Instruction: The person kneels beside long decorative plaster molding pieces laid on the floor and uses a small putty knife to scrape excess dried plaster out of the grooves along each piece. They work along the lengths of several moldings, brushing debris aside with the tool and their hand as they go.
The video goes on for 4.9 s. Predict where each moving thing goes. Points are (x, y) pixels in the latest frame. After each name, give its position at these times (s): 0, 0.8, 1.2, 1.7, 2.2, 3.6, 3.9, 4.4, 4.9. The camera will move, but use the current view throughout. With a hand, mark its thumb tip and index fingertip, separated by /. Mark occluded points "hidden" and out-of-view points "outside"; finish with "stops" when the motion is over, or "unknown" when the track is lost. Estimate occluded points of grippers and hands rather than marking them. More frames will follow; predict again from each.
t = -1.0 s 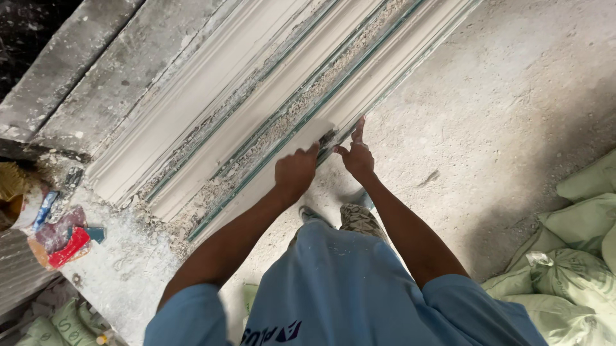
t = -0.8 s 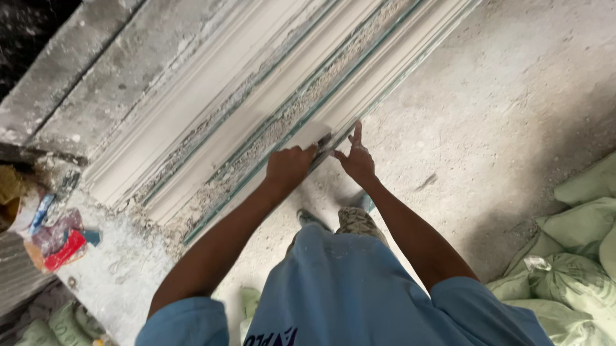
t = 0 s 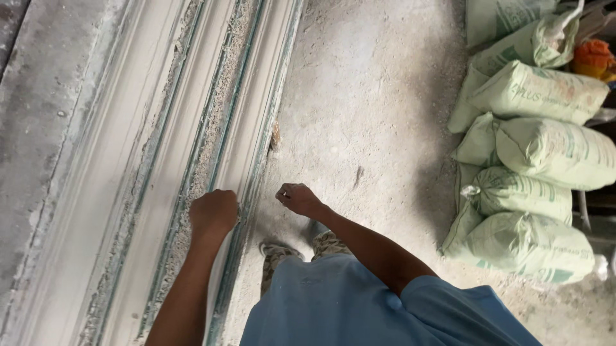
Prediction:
small metal putty knife: (236, 213) (229, 243) (231, 236) (236, 219) (238, 203) (237, 197) (246, 185) (237, 214) (240, 194)
left hand: (228, 205)/(227, 209) (226, 265)/(223, 246) (230, 255)/(226, 240) (232, 251)/(228, 236) (237, 228)/(233, 212) (234, 218)/(232, 206) (239, 207)/(236, 194) (237, 231)/(235, 218) (237, 221)/(234, 208)
right hand: (270, 193)/(276, 193) (248, 202)/(263, 165) (251, 199)/(264, 156) (252, 197)/(263, 154) (251, 199)/(261, 155) (257, 184)/(264, 151) (257, 186)/(263, 153) (255, 186)/(263, 156) (265, 142)/(274, 112)

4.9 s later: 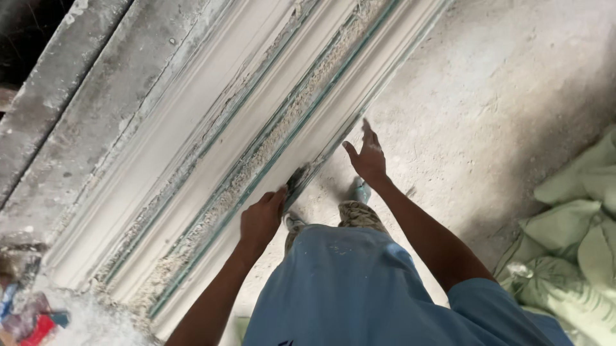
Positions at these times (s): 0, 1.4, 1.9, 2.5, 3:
small metal putty knife: (295, 180) (324, 143) (359, 97) (374, 96) (332, 126)
left hand: (282, 204)/(284, 190) (310, 157)/(317, 141) (351, 106)/(356, 92) (364, 116)/(366, 103) (327, 139)/(322, 130)
right hand: (341, 140)/(364, 112) (360, 116)/(372, 85) (367, 114)/(378, 91) (398, 78)/(407, 60) (411, 29)/outside

